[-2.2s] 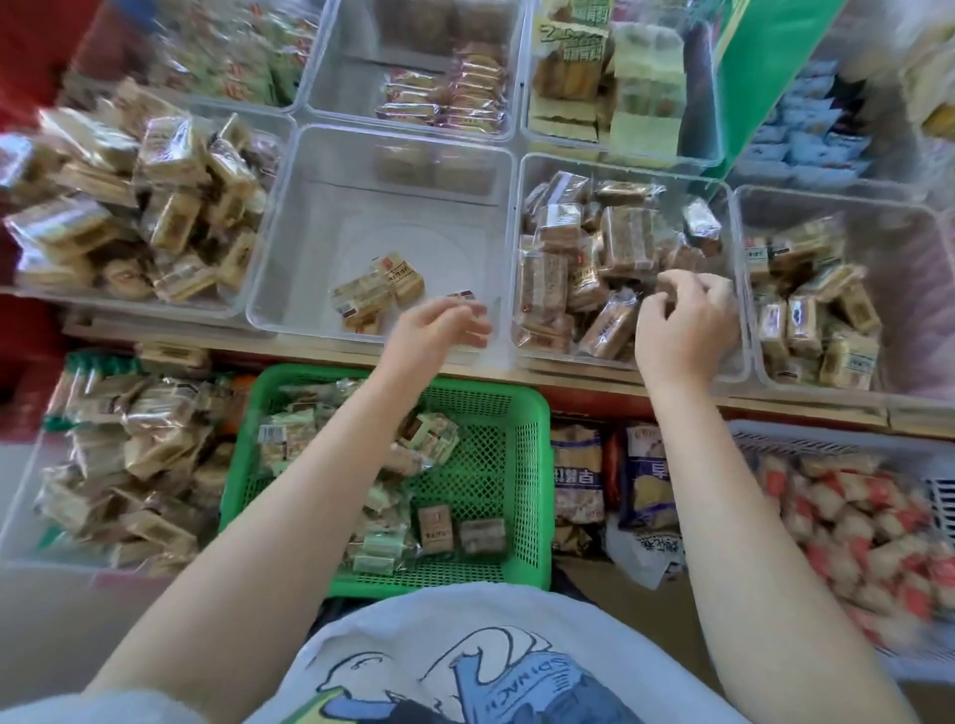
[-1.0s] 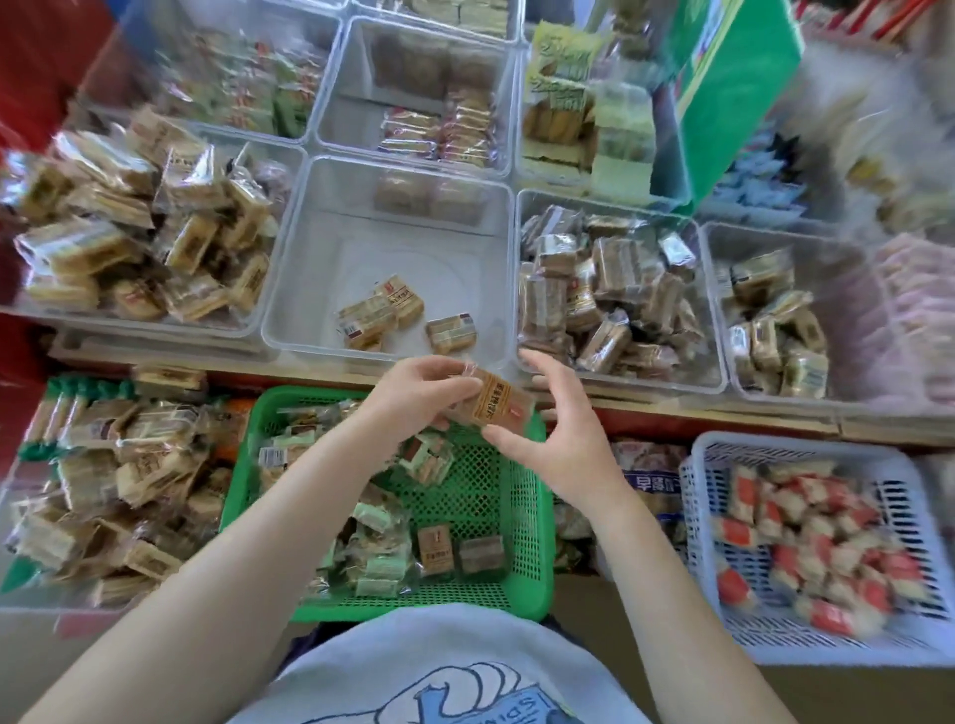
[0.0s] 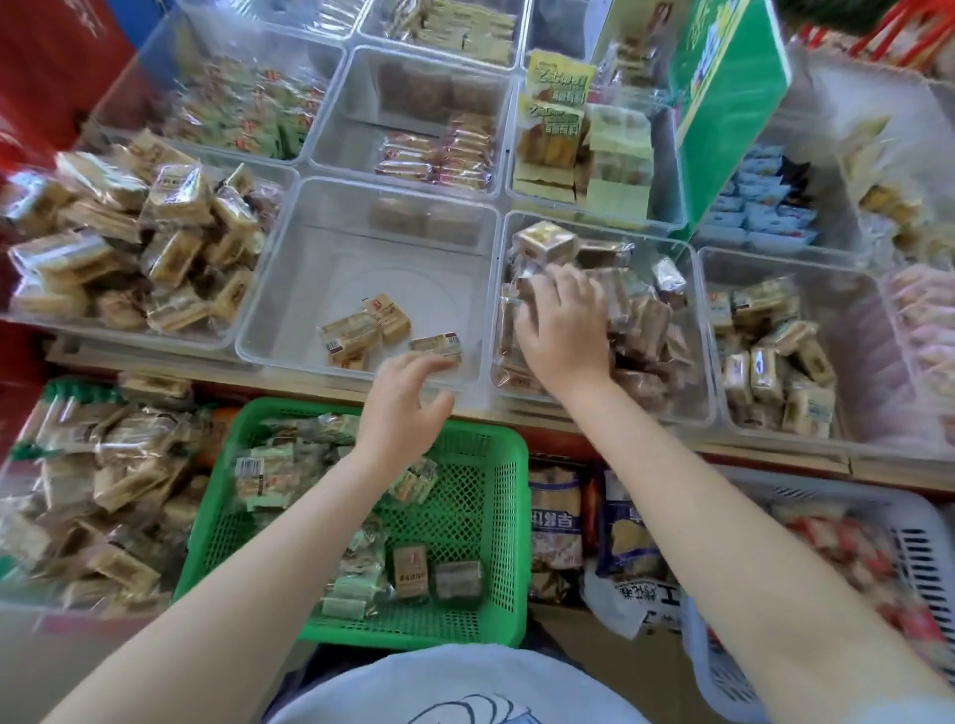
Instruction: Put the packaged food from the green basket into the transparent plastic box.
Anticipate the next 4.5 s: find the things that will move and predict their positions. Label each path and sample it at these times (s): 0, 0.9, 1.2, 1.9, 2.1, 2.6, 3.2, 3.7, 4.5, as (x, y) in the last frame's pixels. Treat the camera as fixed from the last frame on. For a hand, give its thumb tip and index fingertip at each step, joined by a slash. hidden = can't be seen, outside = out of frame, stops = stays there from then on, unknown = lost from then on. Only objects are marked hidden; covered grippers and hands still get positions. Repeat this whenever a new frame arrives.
brown wrapped biscuit pack: (458, 579) (444, 516) (516, 456) (638, 276) stops
brown wrapped biscuit pack: (410, 570) (410, 570) (410, 570) (410, 570) (410, 570) (400, 558) (446, 506) (528, 410) (691, 309)
left hand: (448, 386)/(451, 361) (411, 499)/(419, 486) (510, 426)/(511, 411) (549, 379)/(507, 325) (539, 378)/(514, 335) (367, 506)/(376, 508) (380, 501)/(388, 506) (527, 387)/(515, 387) (519, 375)/(489, 324)
right hand: (527, 304)/(533, 285) (456, 522)/(459, 516) (547, 446)/(492, 440) (619, 283)/(644, 264) (619, 294)/(631, 278) (414, 579)/(403, 532) (450, 511)/(440, 481) (542, 399)/(506, 390) (652, 328)/(691, 300)

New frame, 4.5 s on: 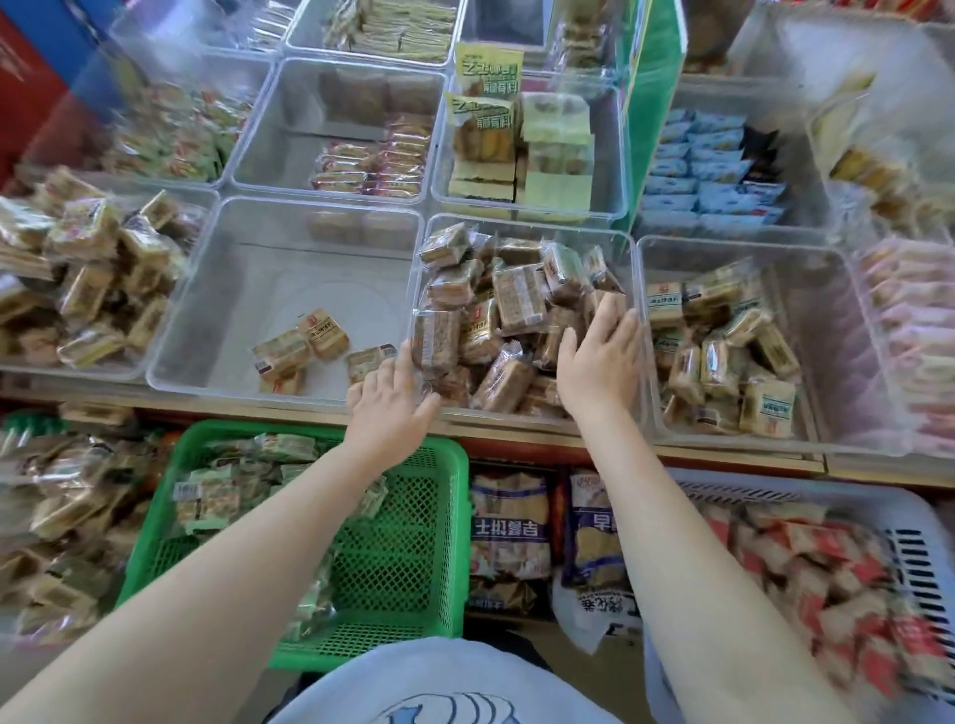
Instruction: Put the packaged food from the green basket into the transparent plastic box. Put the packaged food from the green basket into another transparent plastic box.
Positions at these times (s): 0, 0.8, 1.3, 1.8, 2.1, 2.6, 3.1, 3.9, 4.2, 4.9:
brown wrapped biscuit pack: (603, 309) (581, 336) hidden hidden hidden hidden hidden hidden hidden hidden
yellow wrapped cracker pack: hidden hidden (63, 463) (74, 459) (60, 458) (133, 359) (257, 321) (221, 311) stops
yellow wrapped cracker pack: hidden hidden hidden hidden hidden hidden hidden (52, 437) (72, 411) (232, 301)
left hand: (433, 388)/(402, 337) (382, 379)/(392, 365) (67, 484)/(44, 452) (29, 482)/(66, 446) (3, 467)/(11, 447) (45, 444)/(58, 440) (48, 459)/(65, 450) outside outside/(6, 377) (34, 414)/(9, 355)
right hand: (573, 331)/(616, 297) (418, 430)/(415, 448) (205, 486)/(204, 508) (82, 481)/(113, 425) (46, 475)/(97, 477) (128, 379)/(137, 356) (240, 356)/(267, 320) (51, 440)/(86, 428) (39, 417)/(53, 400) (89, 396)/(81, 393)

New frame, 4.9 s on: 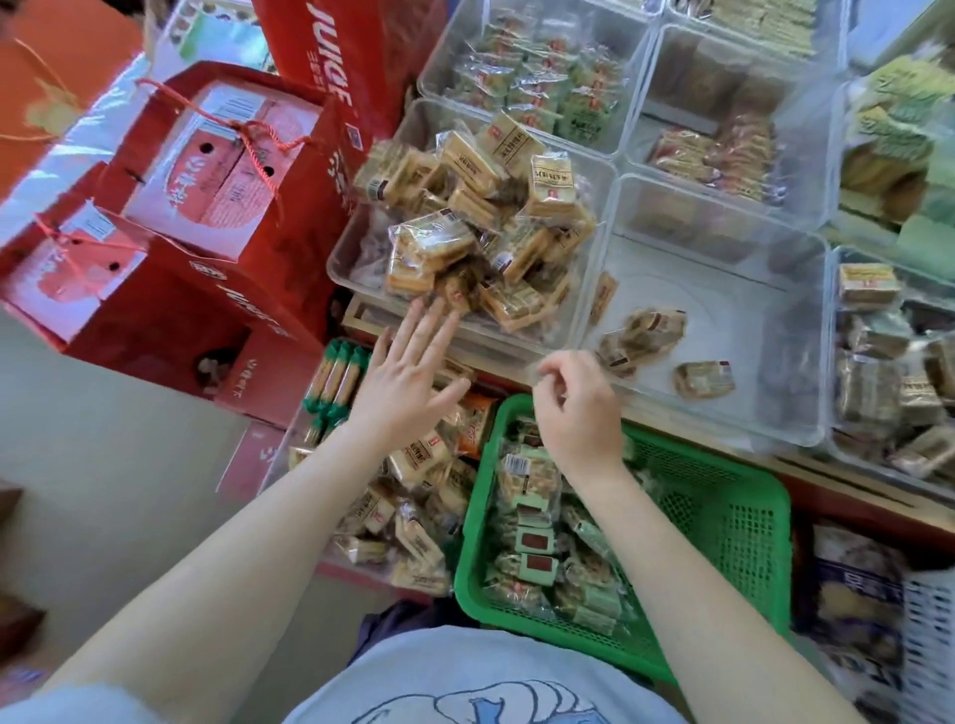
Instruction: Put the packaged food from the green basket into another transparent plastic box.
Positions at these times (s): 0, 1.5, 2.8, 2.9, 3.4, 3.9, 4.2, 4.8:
yellow wrapped cracker pack: hidden hidden (699, 347) (691, 360) (670, 370) stops
yellow wrapped cracker pack: hidden hidden hidden hidden hidden (418, 443) (533, 404) (609, 319)
left hand: (468, 373)/(451, 307) (420, 379)/(419, 352) (529, 365)/(534, 362) (503, 394)/(506, 391) (411, 460)/(402, 407) (421, 416)/(414, 416) (458, 386)/(481, 396) (370, 452)/(339, 401)
right hand: (553, 375)/(542, 369) (556, 377)/(547, 379) (690, 357)/(694, 367) (697, 342)/(687, 361) (500, 433)/(484, 438) (500, 418)/(485, 429) (547, 390)/(537, 399) (495, 419)/(484, 430)

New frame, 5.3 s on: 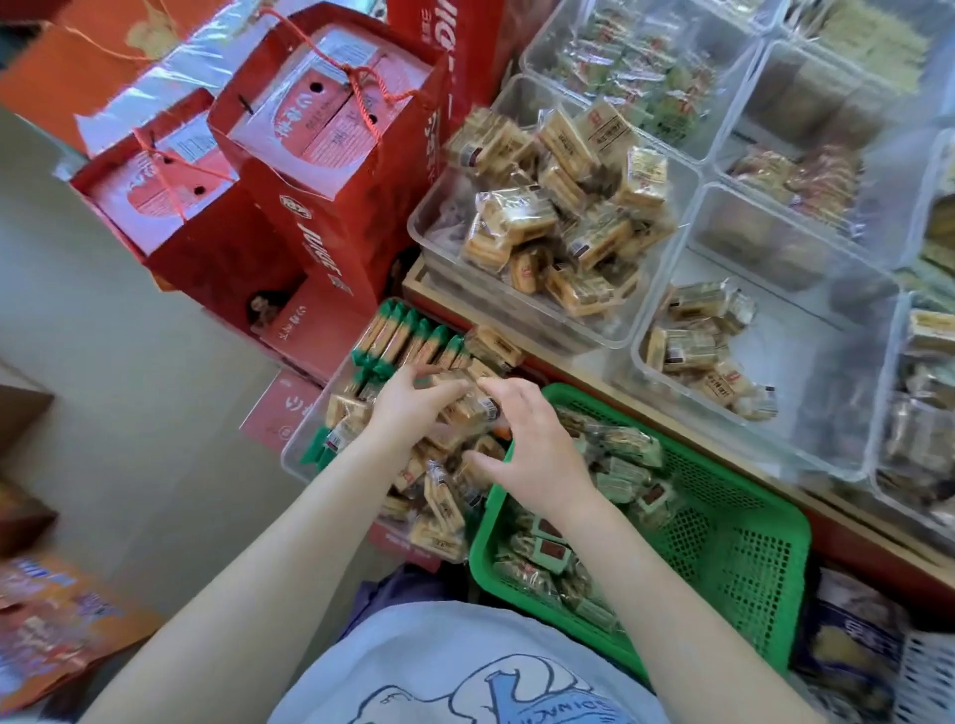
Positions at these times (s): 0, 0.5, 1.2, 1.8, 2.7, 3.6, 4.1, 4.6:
yellow wrapped cracker pack: (467, 405) (711, 331) (691, 296) (691, 296) (691, 296) (691, 296) hidden hidden
yellow wrapped cracker pack: hidden hidden (445, 494) (546, 415) (782, 357) stops
yellow wrapped cracker pack: hidden hidden hidden hidden hidden (709, 353) (706, 295) (706, 295)
yellow wrapped cracker pack: (494, 349) (494, 349) (494, 349) (494, 349) (494, 349) (494, 349) (500, 348) (521, 366)
left hand: (469, 376)/(444, 368) (453, 385)/(452, 386) (381, 450)/(411, 420) (549, 398)/(539, 380) (488, 465)/(474, 438) (508, 384)/(515, 386) (507, 336)/(469, 328) (505, 360)/(504, 348)
right hand: (468, 447)/(478, 382) (736, 329)/(681, 332) (427, 512)/(462, 464) (572, 406)/(543, 407) (528, 468)/(520, 470) (723, 362)/(707, 367) (580, 417)/(566, 416) (572, 401)/(548, 412)

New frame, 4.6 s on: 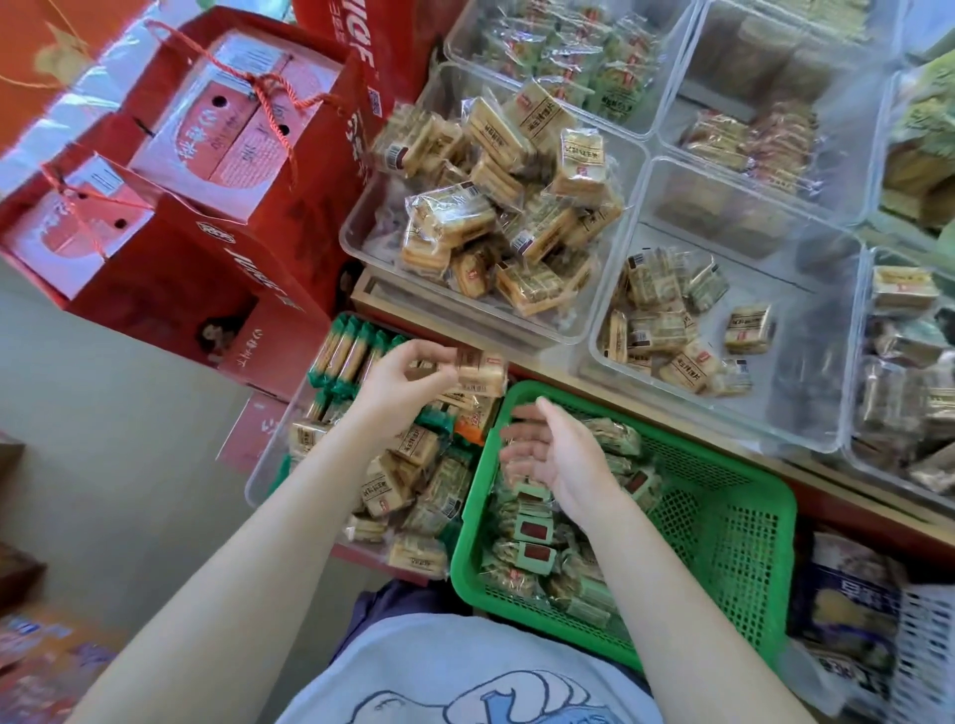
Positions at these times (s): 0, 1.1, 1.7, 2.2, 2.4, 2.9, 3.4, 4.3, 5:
yellow wrapped cracker pack: (476, 373) (665, 328) (665, 328) hidden hidden hidden hidden hidden hidden
yellow wrapped cracker pack: hidden hidden (486, 439) (695, 290) (695, 290) (695, 290) (695, 290) hidden hidden
yellow wrapped cracker pack: (451, 392) (451, 392) (451, 392) (451, 392) (451, 392) (447, 404) (549, 389) (749, 315) (749, 315)
yellow wrapped cracker pack: hidden (306, 446) (306, 446) (306, 446) (309, 444) (314, 439) (467, 412) (710, 288) (710, 288)
left hand: (456, 371)/(455, 358) (355, 493)/(391, 454) (478, 403)/(489, 429) (423, 420)/(422, 413) (361, 440)/(315, 397) (369, 467)/(335, 427) (435, 419)/(458, 396) (548, 379)/(573, 325) (403, 452)/(409, 432)
right hand: (533, 403)/(510, 418) (485, 479)/(480, 481) (495, 426)/(486, 439) (612, 350)/(606, 351) (492, 398)/(494, 383) (450, 411)/(460, 411) (560, 415)/(528, 409) (685, 386)/(669, 379) (479, 429)/(468, 387)

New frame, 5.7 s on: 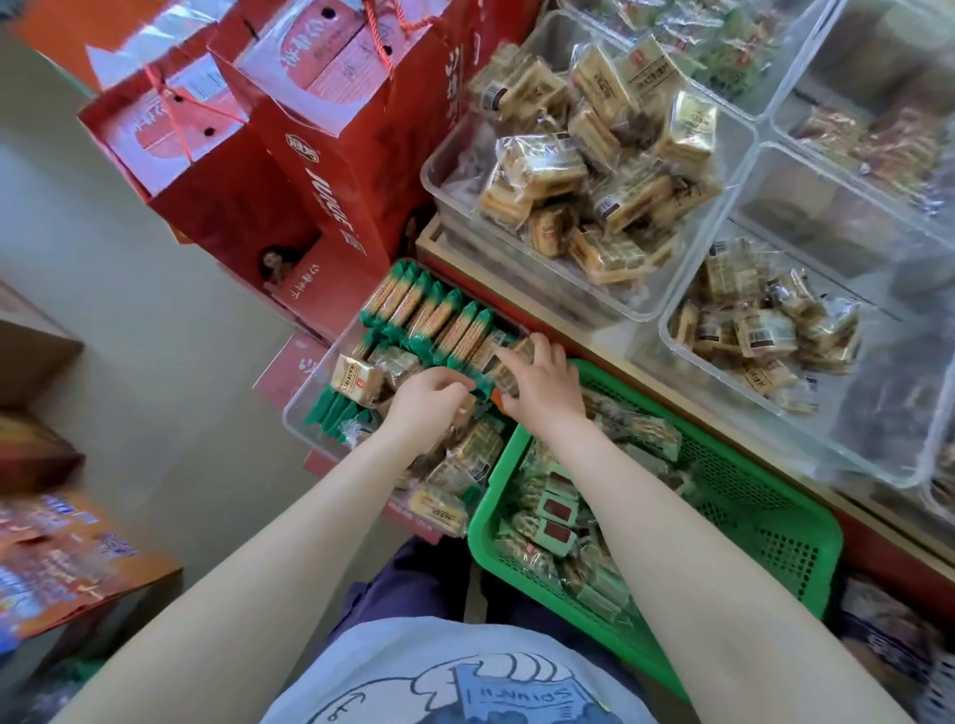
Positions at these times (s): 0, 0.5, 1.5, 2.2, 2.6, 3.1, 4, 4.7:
yellow wrapped cracker pack: (512, 364) (515, 358) (778, 366) (802, 370) stops
yellow wrapped cracker pack: (477, 446) (477, 446) hidden hidden (478, 423) (830, 299) (714, 330) hidden
yellow wrapped cracker pack: (439, 509) (439, 509) (439, 509) (439, 509) (439, 509) (437, 500) (435, 483) (703, 320)
left hand: (454, 386)/(475, 384) (465, 363)/(473, 368) (591, 370)/(639, 299) (411, 455)/(417, 450) (425, 416)/(429, 415) (587, 333)/(595, 300) (387, 466)/(398, 460) (455, 415)/(461, 412)
right hand: (505, 390)/(501, 349) (544, 351)/(517, 328) (769, 371)/(800, 358) (477, 466)/(462, 438) (500, 416)/(497, 402) (828, 321)/(846, 304) (439, 508)/(453, 486) (700, 338)/(699, 325)

